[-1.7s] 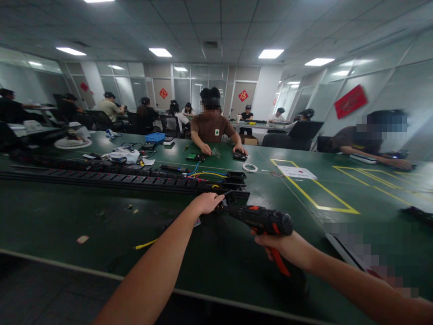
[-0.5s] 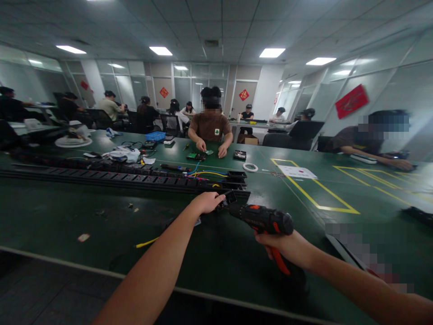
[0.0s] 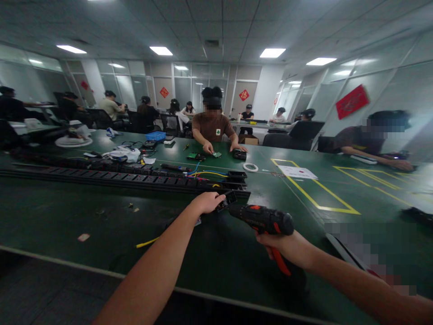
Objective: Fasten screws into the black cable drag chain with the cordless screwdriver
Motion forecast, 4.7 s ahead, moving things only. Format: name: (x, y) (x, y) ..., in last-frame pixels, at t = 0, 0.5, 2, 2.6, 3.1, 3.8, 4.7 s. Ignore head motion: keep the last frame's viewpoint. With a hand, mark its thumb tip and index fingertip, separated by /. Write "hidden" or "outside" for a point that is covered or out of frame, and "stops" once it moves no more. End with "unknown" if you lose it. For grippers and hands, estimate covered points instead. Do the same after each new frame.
right hand: (256, 239)/(260, 241) (257, 240)/(261, 243) (256, 244)/(253, 236) (261, 253)/(254, 238) (258, 241)/(257, 239) (258, 243)/(260, 241) (261, 243)/(255, 236)

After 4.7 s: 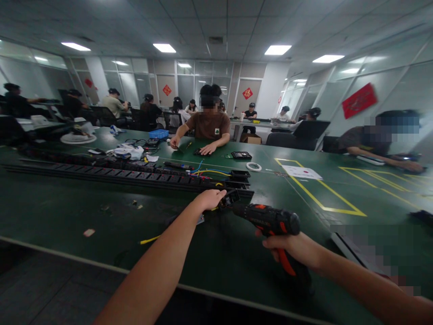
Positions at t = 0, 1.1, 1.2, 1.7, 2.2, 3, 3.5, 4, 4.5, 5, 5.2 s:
right hand: (266, 243)/(259, 236) (266, 242)/(263, 240) (265, 242)/(264, 241) (265, 243)/(265, 241) (266, 243)/(267, 241) (263, 241)/(275, 252) (271, 248)/(257, 236) (272, 248)/(264, 240) stops

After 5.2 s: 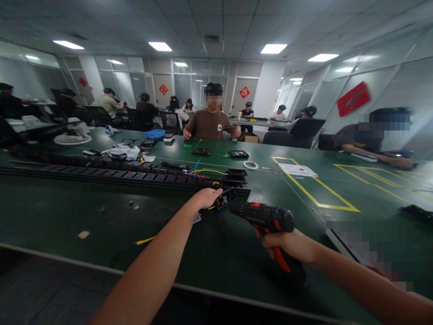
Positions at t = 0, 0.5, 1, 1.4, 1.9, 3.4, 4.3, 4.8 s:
right hand: (268, 245)/(261, 239) (268, 245)/(253, 232) (267, 245)/(258, 236) (267, 245)/(260, 238) (268, 247)/(260, 238) (267, 245)/(257, 234) (267, 244)/(259, 237) (267, 246)/(260, 238)

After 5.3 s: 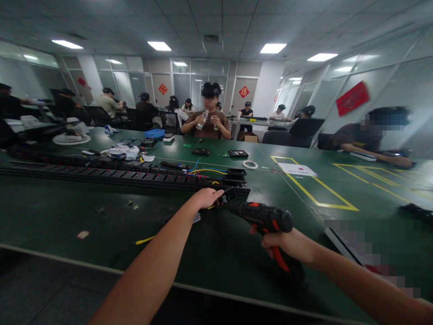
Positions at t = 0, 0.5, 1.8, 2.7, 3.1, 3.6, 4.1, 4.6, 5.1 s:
right hand: (266, 245)/(253, 232) (265, 244)/(255, 234) (261, 241)/(261, 240) (260, 241)/(255, 235) (260, 241)/(256, 236) (260, 241)/(257, 237) (259, 241)/(258, 238) stops

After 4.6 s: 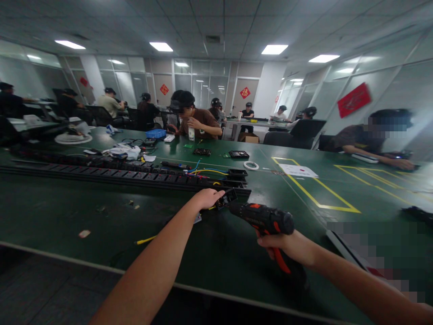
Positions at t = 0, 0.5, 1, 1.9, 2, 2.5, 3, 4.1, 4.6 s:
right hand: (261, 243)/(261, 240) (261, 244)/(262, 240) (262, 244)/(253, 233) (262, 242)/(258, 238) (262, 242)/(259, 238) (261, 241)/(260, 239) (261, 243)/(262, 241) (258, 228)/(263, 242) (263, 235)/(258, 233)

